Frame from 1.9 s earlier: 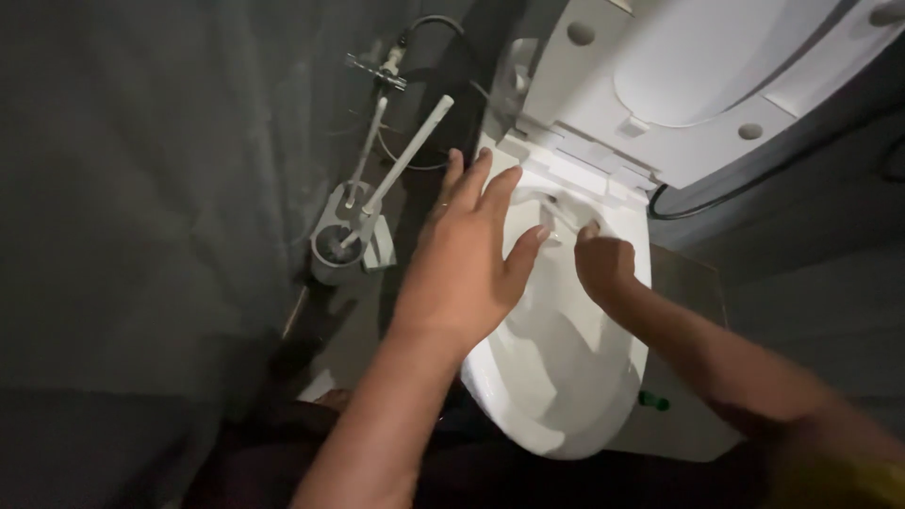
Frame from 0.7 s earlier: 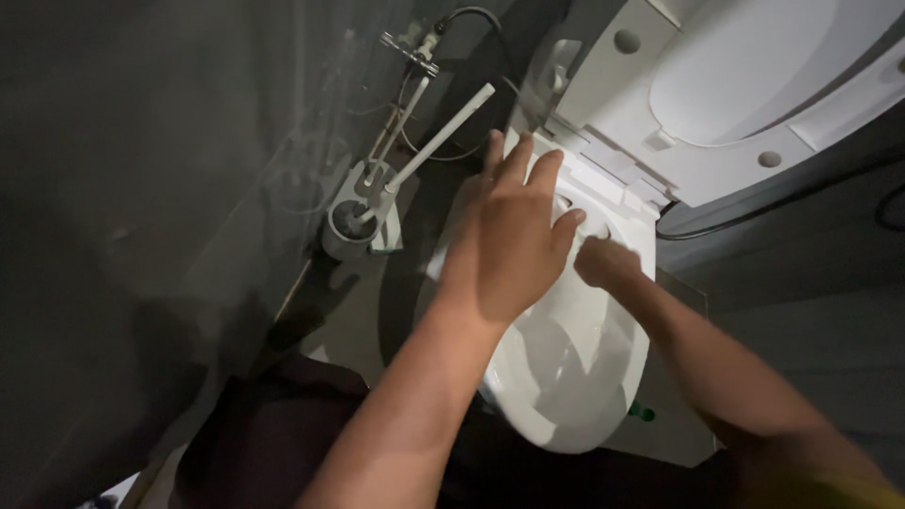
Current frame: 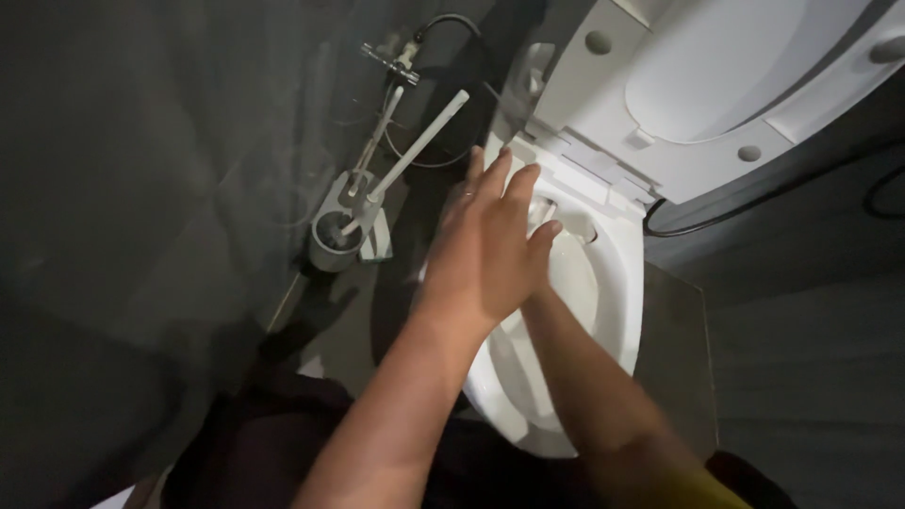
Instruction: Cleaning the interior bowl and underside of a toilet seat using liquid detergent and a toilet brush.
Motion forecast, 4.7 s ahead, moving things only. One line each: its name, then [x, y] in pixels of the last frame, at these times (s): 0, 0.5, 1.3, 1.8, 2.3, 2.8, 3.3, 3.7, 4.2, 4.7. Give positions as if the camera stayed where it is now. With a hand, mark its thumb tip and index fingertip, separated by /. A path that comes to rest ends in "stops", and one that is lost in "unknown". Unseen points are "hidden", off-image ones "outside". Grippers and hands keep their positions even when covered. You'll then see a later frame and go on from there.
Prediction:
small white scrubbing brush: [547, 213] [541, 208] [534, 218] [528, 220] [592, 274] [593, 247] [597, 232] [606, 243] [598, 261] [552, 280]
left hand: [556, 228]/[532, 167] [527, 220]/[502, 158] [563, 233]/[544, 175] [563, 235]/[541, 182] [570, 245]/[548, 188] [575, 245]/[553, 190] [573, 245]/[553, 190] [573, 240]/[550, 183] [569, 246]/[549, 193] [571, 252]/[555, 199]
right hand: [500, 231]/[486, 217] [487, 202]/[476, 205] [545, 229]/[528, 231] [542, 225]/[513, 234] [580, 307]/[593, 298] [628, 278]/[617, 252] [630, 230]/[616, 231] [633, 256]/[620, 248] [613, 288]/[608, 276] [555, 301]/[551, 297]

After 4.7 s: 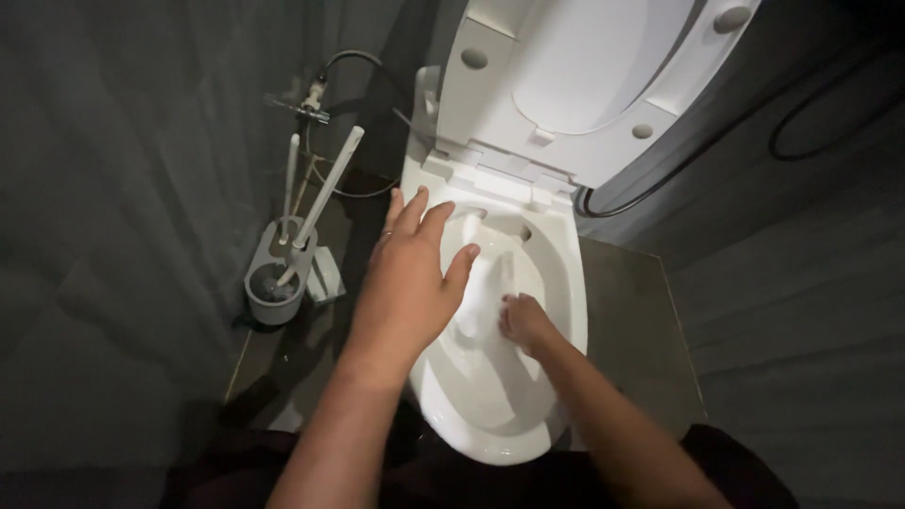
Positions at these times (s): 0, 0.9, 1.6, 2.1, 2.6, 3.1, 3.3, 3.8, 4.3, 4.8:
small white scrubbing brush: [508, 276] [513, 228] [534, 239] [523, 227] [531, 230] [525, 227] [530, 218] [533, 224] [560, 275] [549, 340]
right hand: [514, 294]/[511, 292] [491, 257]/[513, 249] [555, 230]/[559, 229] [549, 220]/[547, 221] [552, 217]/[553, 218] [554, 212]/[551, 215] [563, 210]/[564, 211] [558, 226]/[560, 225] [584, 281]/[587, 275] [558, 351]/[572, 352]

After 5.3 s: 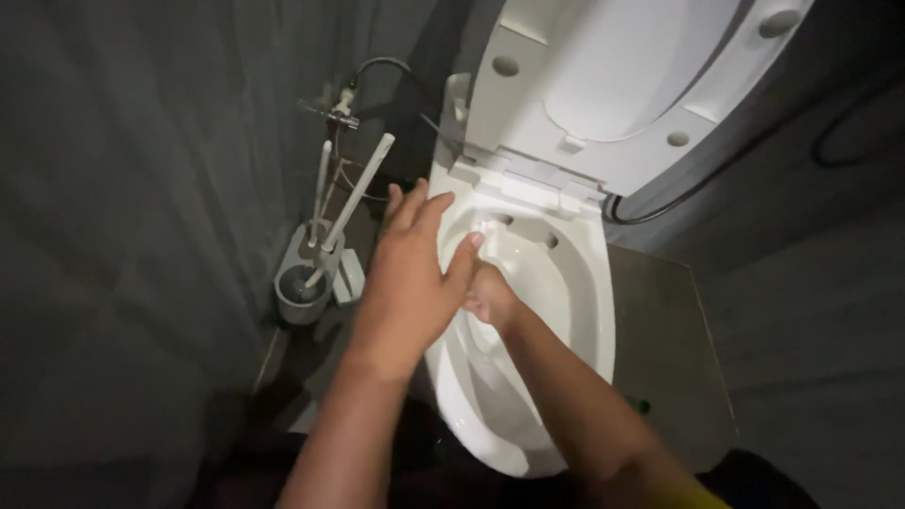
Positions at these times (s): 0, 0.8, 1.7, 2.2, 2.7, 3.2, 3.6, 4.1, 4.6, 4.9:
small white scrubbing brush: [542, 299] [502, 233] [476, 292] [459, 330] [538, 405] [573, 377] [538, 430] [525, 436] [474, 320] [448, 309]
left hand: [471, 239]/[446, 195] [468, 236]/[443, 193] [519, 275]/[487, 183] [520, 304]/[495, 219] [490, 329]/[453, 236] [483, 331]/[443, 241] [473, 325]/[431, 237] [452, 321]/[409, 237] [427, 291]/[383, 215] [405, 264]/[354, 193]
right hand: [463, 271]/[461, 276] [478, 239]/[465, 246] [451, 319]/[459, 340] [473, 342]/[483, 369] [566, 386]/[590, 384] [567, 423]/[556, 410] [572, 439]/[574, 457] [560, 436]/[563, 427] [501, 336]/[512, 338] [485, 317]/[486, 305]

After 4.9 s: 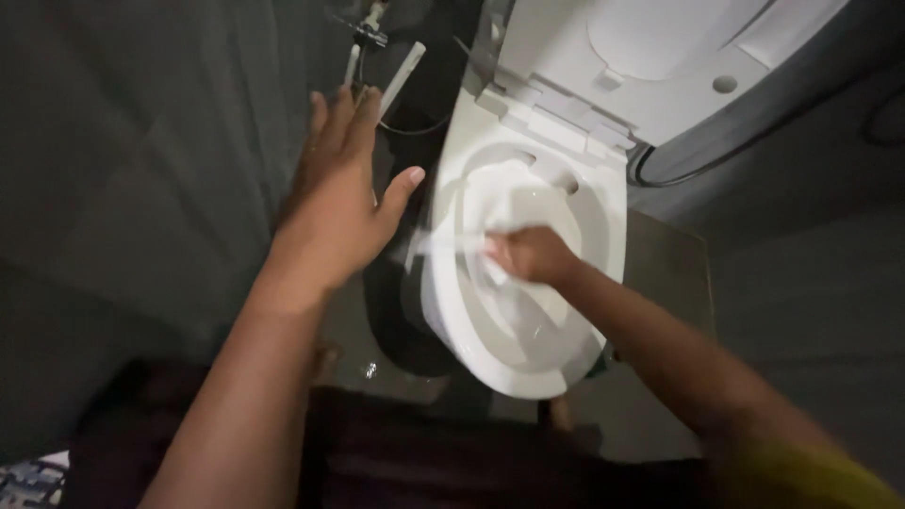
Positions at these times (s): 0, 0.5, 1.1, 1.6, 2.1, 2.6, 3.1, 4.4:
small white scrubbing brush: [454, 243] [483, 135] [511, 136] [567, 6] outside outside outside [810, 37]
left hand: [417, 176]/[371, 93] [387, 149]/[335, 74] [399, 153]/[349, 76] [492, 138]/[449, 61] [518, 141]/[484, 69] [510, 136]/[471, 63] [520, 141]/[472, 28] [518, 137]/[468, 32]
right hand: [490, 253]/[493, 243] [479, 161]/[495, 163] [523, 160]/[535, 165] [584, 51]/[586, 40] outside outside outside [766, 87]/[759, 99]

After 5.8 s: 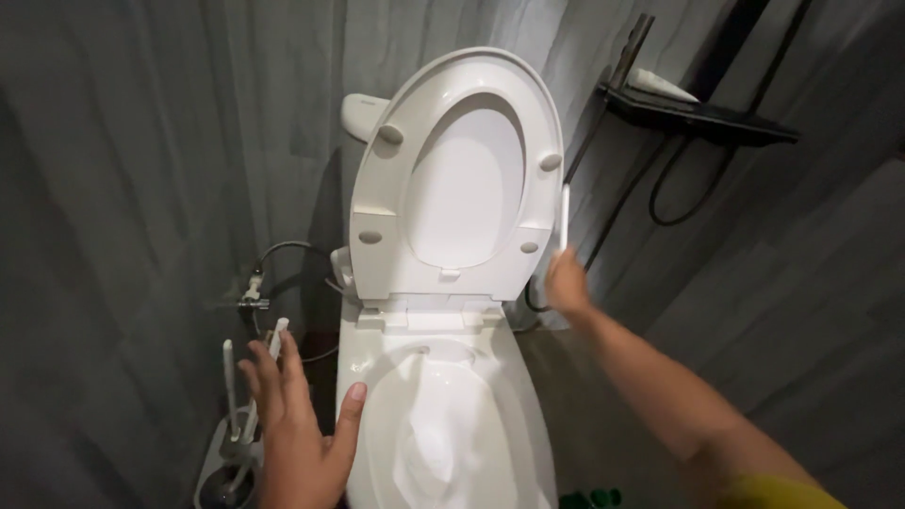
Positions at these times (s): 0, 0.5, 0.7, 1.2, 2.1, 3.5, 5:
small white scrubbing brush: [564, 219] [555, 222] [555, 224] [553, 230] [531, 236] [506, 262] [403, 268]
left hand: [355, 384]/[277, 336] [351, 384]/[269, 335] [341, 385]/[256, 336] [334, 389]/[243, 341] [345, 388]/[261, 339] [334, 396]/[238, 346] [429, 335]/[384, 286]
right hand: [552, 253]/[557, 257] [559, 259]/[566, 254] [579, 255]/[582, 250] [556, 260]/[562, 257] [536, 274]/[540, 280] [526, 272]/[530, 276] [403, 312]/[406, 303]

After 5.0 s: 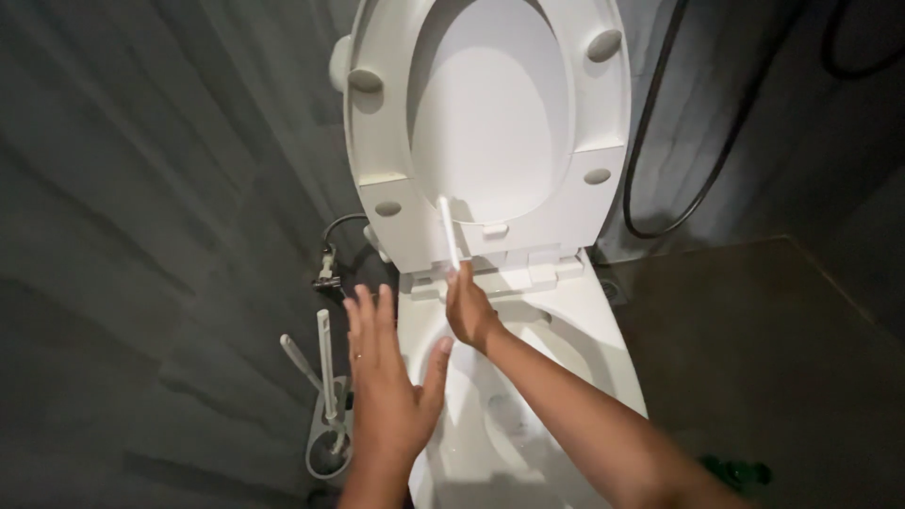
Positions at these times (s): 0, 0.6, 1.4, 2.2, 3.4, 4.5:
small white scrubbing brush: [450, 233] [485, 250] [434, 265] [462, 228] [539, 228] [562, 267]
right hand: [456, 283]/[461, 271] [469, 285]/[462, 272] [470, 292]/[473, 289] [484, 266]/[493, 264] [570, 241]/[569, 242] [600, 258]/[599, 259]

